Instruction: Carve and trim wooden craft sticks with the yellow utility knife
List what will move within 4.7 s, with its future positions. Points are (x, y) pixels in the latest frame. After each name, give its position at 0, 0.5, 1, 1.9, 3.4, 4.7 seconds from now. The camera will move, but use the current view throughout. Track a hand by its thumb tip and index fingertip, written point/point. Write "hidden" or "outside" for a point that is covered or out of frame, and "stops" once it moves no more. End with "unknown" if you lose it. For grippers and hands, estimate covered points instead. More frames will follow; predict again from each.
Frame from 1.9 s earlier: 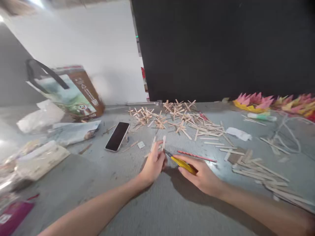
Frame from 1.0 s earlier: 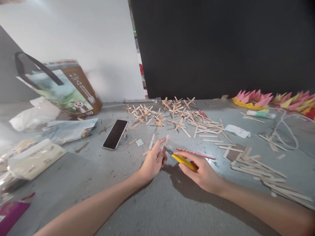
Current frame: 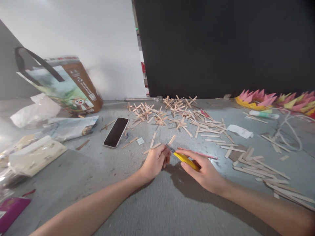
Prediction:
left hand: (169, 148)/(169, 158) (166, 148)/(166, 157) (164, 152)/(166, 157) (164, 158)/(167, 158) (164, 156)/(164, 161) (166, 155)/(166, 161)

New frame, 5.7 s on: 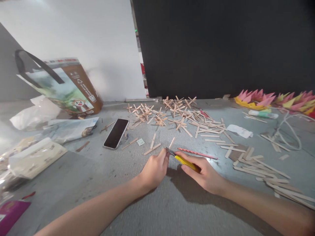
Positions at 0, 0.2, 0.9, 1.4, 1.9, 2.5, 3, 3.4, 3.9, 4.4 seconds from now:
left hand: (167, 156)/(166, 162) (167, 156)/(166, 162) (167, 151)/(169, 159) (169, 152)/(165, 160) (167, 149)/(166, 159) (163, 153)/(168, 155) (165, 156)/(171, 154) (168, 153)/(171, 158) (167, 152)/(171, 157) (166, 148)/(169, 152)
right hand: (183, 166)/(176, 153) (184, 166)/(176, 153) (183, 164)/(176, 152) (183, 163)/(175, 151) (183, 163)/(175, 151) (183, 160)/(176, 151) stops

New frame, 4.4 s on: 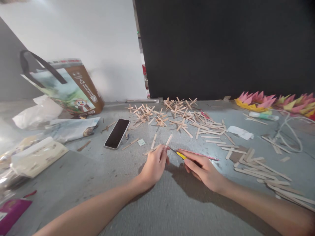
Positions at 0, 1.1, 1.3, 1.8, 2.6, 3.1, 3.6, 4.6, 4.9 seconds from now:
left hand: (166, 149)/(170, 152) (166, 152)/(167, 160) (168, 154)/(169, 162) (169, 154)/(172, 159) (169, 153)/(172, 159) (165, 145)/(166, 151) (167, 147)/(169, 154) stops
right hand: (185, 159)/(178, 151) (186, 160)/(177, 151) (186, 160)/(177, 151) (184, 162)/(177, 151) (184, 162)/(176, 152) (185, 159)/(178, 150) (184, 160)/(177, 152) (186, 153)/(181, 161) (186, 152)/(181, 160)

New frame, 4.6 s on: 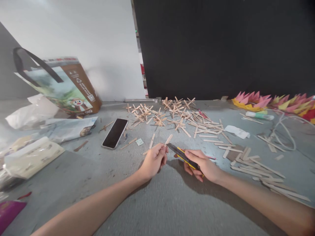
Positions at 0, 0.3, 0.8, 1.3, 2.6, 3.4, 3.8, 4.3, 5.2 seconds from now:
yellow and black utility knife: (185, 158) (185, 158) (184, 159) (185, 159) (185, 167) (187, 165) (186, 161) (183, 157) (182, 159)
right hand: (184, 152)/(179, 160) (184, 152)/(179, 160) (183, 153)/(177, 159) (183, 152)/(183, 163) (182, 155)/(173, 164) (183, 156)/(174, 162) (187, 166)/(177, 153) (183, 160)/(175, 148) (182, 164)/(174, 149)

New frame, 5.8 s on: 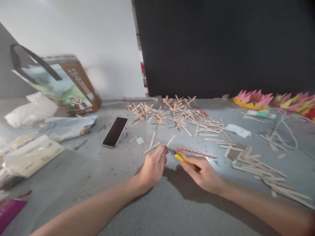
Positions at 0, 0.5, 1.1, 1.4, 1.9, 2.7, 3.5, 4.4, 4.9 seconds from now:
yellow and black utility knife: (183, 160) (182, 159) (184, 159) (187, 154) (184, 153) (183, 154) (185, 155) (186, 152) (185, 159)
wooden craft stick: (169, 143) (170, 142) (171, 141) (164, 137) (166, 139) (167, 140) (168, 140) (162, 137) (164, 140)
left hand: (164, 152)/(165, 160) (165, 153)/(164, 161) (167, 148)/(167, 157) (163, 142)/(165, 151) (165, 145)/(164, 145) (165, 149)/(166, 149) (164, 146)/(168, 145) (162, 142)/(162, 152) (166, 145)/(164, 155)
right hand: (183, 163)/(175, 151) (183, 163)/(175, 150) (184, 163)/(177, 150) (185, 157)/(179, 145) (185, 153)/(177, 155) (184, 154)/(180, 163) (185, 151)/(179, 159) (186, 149)/(179, 153) (185, 155)/(177, 156)

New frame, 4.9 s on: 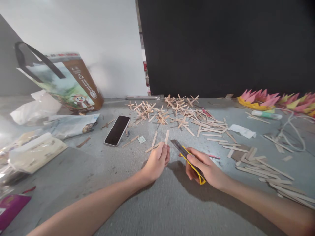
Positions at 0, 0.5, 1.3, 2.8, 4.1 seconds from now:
yellow and black utility knife: (188, 159) (187, 161) (189, 159) (189, 165) (187, 156)
left hand: (169, 144)/(166, 155) (169, 147)/(168, 158) (171, 150)/(170, 160) (170, 150)/(173, 143) (168, 143)/(168, 151)
right hand: (188, 155)/(180, 155) (185, 158)/(179, 160) (188, 154)/(181, 157) (186, 157)/(181, 165) (187, 161)/(178, 147)

